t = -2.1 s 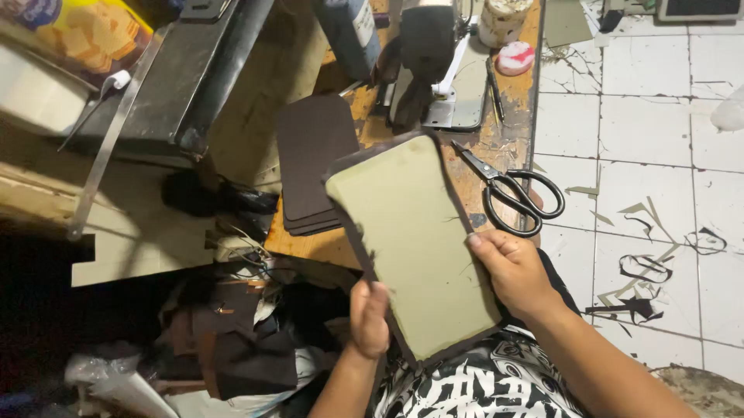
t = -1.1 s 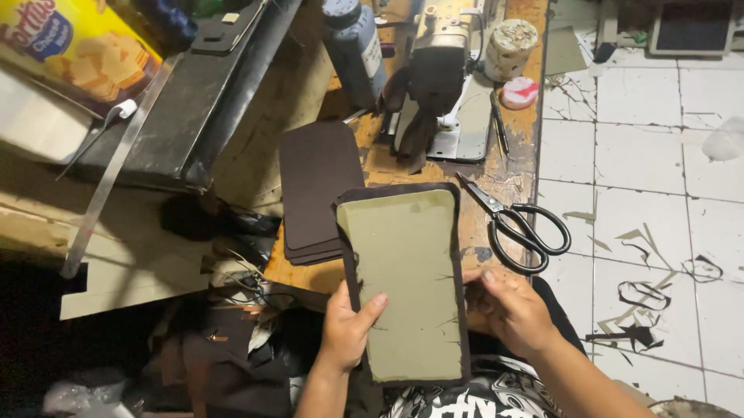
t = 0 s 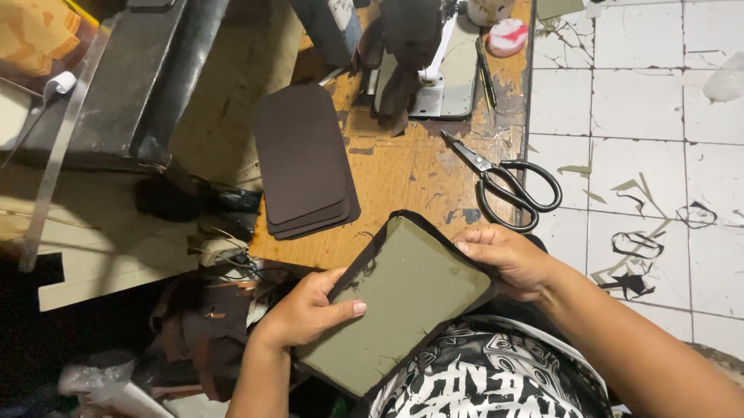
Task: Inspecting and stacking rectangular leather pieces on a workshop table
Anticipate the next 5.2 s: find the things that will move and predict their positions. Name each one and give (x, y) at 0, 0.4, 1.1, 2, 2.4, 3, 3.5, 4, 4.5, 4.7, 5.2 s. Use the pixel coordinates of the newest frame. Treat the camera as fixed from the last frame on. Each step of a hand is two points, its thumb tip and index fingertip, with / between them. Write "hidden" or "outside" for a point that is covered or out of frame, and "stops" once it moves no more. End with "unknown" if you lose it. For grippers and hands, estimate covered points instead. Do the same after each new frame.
olive panel with dark brown edging: (393, 304) (400, 315) (410, 323) (419, 325) (420, 325) (398, 247) (428, 264) (429, 265) (432, 266) (427, 265) (406, 275)
left hand: (364, 305)/(376, 282) (373, 313)/(384, 290) (383, 321)/(394, 301) (391, 324)/(401, 302) (394, 325)/(406, 301) (372, 261)/(368, 236) (398, 277)/(394, 255) (406, 285)/(399, 261) (410, 287)/(405, 261) (403, 283)/(396, 257) (377, 281)/(380, 256)
right hand: (459, 248)/(454, 256) (463, 262)/(467, 272) (460, 260)/(466, 276) (459, 247)/(476, 270) (456, 254)/(460, 258) (493, 253)/(462, 233) (487, 205)/(465, 202) (488, 210)/(484, 226) (489, 203)/(485, 222) (489, 206)/(478, 219) (489, 195)/(465, 196)

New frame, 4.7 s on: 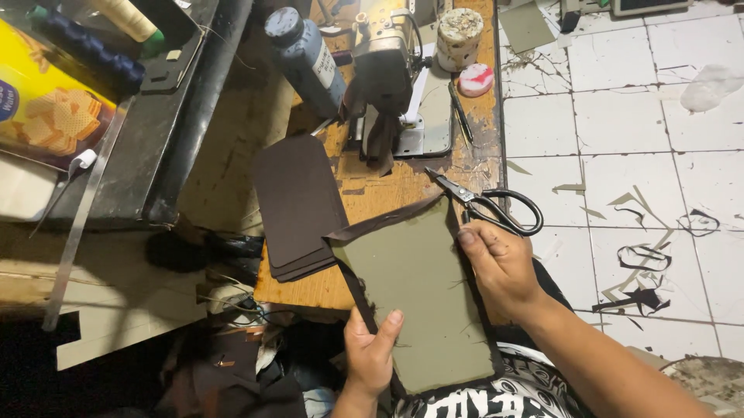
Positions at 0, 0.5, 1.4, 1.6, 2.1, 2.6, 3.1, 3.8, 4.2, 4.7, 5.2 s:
olive panel with dark brown edging: (416, 294) (398, 306) (387, 316) (384, 319) (386, 328) (382, 323) (390, 316) (388, 327) (388, 326) (390, 330) (391, 322)
left hand: (396, 313)/(388, 288) (372, 314)/(373, 289) (357, 321)/(361, 301) (356, 325)/(361, 305) (355, 330)/(360, 306) (351, 327)/(357, 304) (363, 321)/(364, 305) (357, 333)/(359, 310) (359, 328)/(362, 305) (357, 330)/(362, 307) (361, 320)/(365, 292)
right hand: (467, 234)/(460, 246) (465, 224)/(444, 226) (462, 243)/(454, 251) (459, 242)/(456, 253) (459, 254)/(462, 270) (473, 254)/(457, 262) (457, 253)/(461, 246) (460, 262)/(460, 266) (462, 262)/(460, 272) (457, 257)/(469, 272) (462, 253)/(452, 254)

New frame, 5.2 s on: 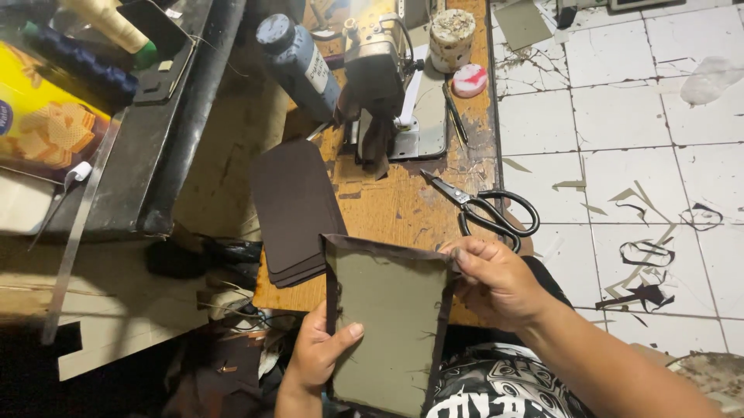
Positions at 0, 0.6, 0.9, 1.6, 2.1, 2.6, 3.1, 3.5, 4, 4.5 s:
olive panel with dark brown edging: (386, 326) (385, 318) (393, 311) (407, 307) (390, 305) (388, 310) (387, 311) (391, 309) (394, 304) (380, 313)
left hand: (357, 325)/(361, 296) (360, 321)/(361, 297) (371, 317)/(366, 287) (386, 315)/(382, 292) (369, 315)/(366, 295) (366, 320)/(363, 298) (365, 322)/(363, 302) (370, 323)/(367, 306) (374, 321)/(370, 307) (355, 319)/(354, 298)
right hand: (455, 256)/(445, 257) (455, 240)/(448, 249) (457, 224)/(449, 243) (457, 231)/(453, 240) (467, 230)/(447, 236) (459, 237)/(451, 243) (459, 239)/(450, 246) (459, 235)/(445, 238) (449, 242)/(452, 236) (440, 256)/(440, 262)

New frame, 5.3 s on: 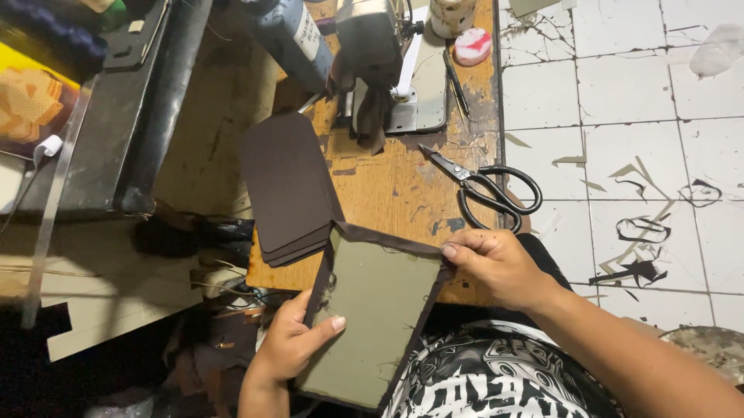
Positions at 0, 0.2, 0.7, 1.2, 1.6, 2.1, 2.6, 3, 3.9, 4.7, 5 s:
olive panel with dark brown edging: (372, 316) (374, 317) (379, 321) (383, 323) (386, 326) (373, 303) (349, 259) (345, 264) (341, 269) stops
left hand: (340, 319)/(346, 294) (342, 318)/(349, 292) (350, 321)/(357, 290) (354, 322)/(363, 292) (360, 324)/(368, 297) (295, 296)/(331, 283) (404, 277)/(433, 283) (403, 274)/(431, 281) (411, 276)/(431, 276) (415, 283)/(410, 322) (419, 287)/(405, 268)
right hand: (446, 251)/(443, 263) (452, 250)/(447, 273) (451, 257)/(451, 272) (453, 258)/(482, 276) (456, 257)/(480, 279) (464, 235)/(455, 248) (467, 237)/(456, 258) (465, 252)/(447, 268) (447, 268)/(439, 275) (457, 251)/(440, 267) (463, 256)/(451, 262)

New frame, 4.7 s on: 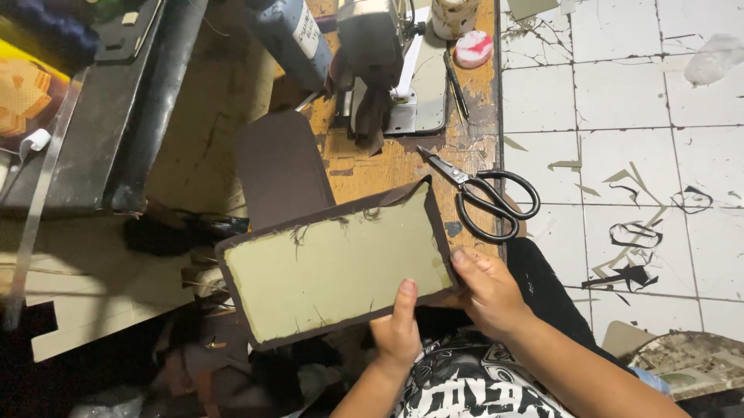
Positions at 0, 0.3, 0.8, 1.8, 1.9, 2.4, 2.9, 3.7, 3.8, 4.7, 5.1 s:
olive panel with dark brown edging: (339, 267) (341, 273) (348, 280) (346, 275) (349, 272) (346, 258) (342, 251) (348, 253) (346, 253) (368, 266) (340, 266)
left hand: (410, 285)/(404, 324) (414, 289)/(400, 269) (427, 298)/(419, 281) (410, 305)/(401, 289) (410, 310)/(406, 291) (382, 319)/(370, 289) (377, 320)/(365, 289) (382, 321)/(372, 286) (384, 322)/(373, 287) (396, 337)/(387, 302) (385, 314)/(372, 288)
right hand: (454, 253)/(435, 269) (459, 258)/(447, 265) (464, 240)/(445, 245) (482, 229)/(462, 243) (484, 222)/(464, 231) (455, 261)/(479, 276) (453, 263)/(477, 283) (444, 268)/(447, 275) (444, 263)/(445, 276) (433, 259)/(451, 278) (460, 234)/(443, 247)

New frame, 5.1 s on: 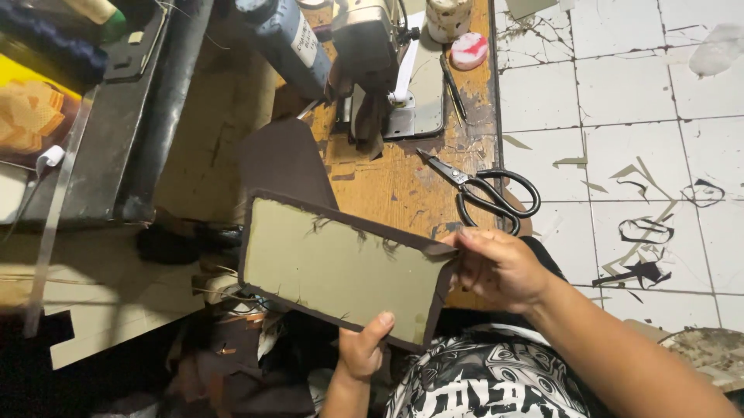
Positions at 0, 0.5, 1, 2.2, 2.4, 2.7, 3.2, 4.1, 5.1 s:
olive panel with dark brown edging: (342, 269) (339, 275) (334, 282) (332, 302) (328, 308) (325, 313) (327, 310) (333, 307) (339, 298)
left hand: (388, 316)/(375, 290) (394, 315)/(384, 290) (397, 322)/(386, 304) (406, 321)/(395, 305) (405, 321)/(391, 298) (404, 322)/(384, 295) (408, 319)/(392, 296) (411, 320)/(396, 296) (411, 317)/(413, 317)
right hand: (458, 235)/(442, 248) (457, 248)/(438, 252) (456, 249)/(447, 260) (464, 246)/(457, 250) (463, 247)/(462, 250) (461, 249)/(460, 253) (454, 253)/(459, 251) (461, 244)/(464, 252) (458, 244)/(454, 244)

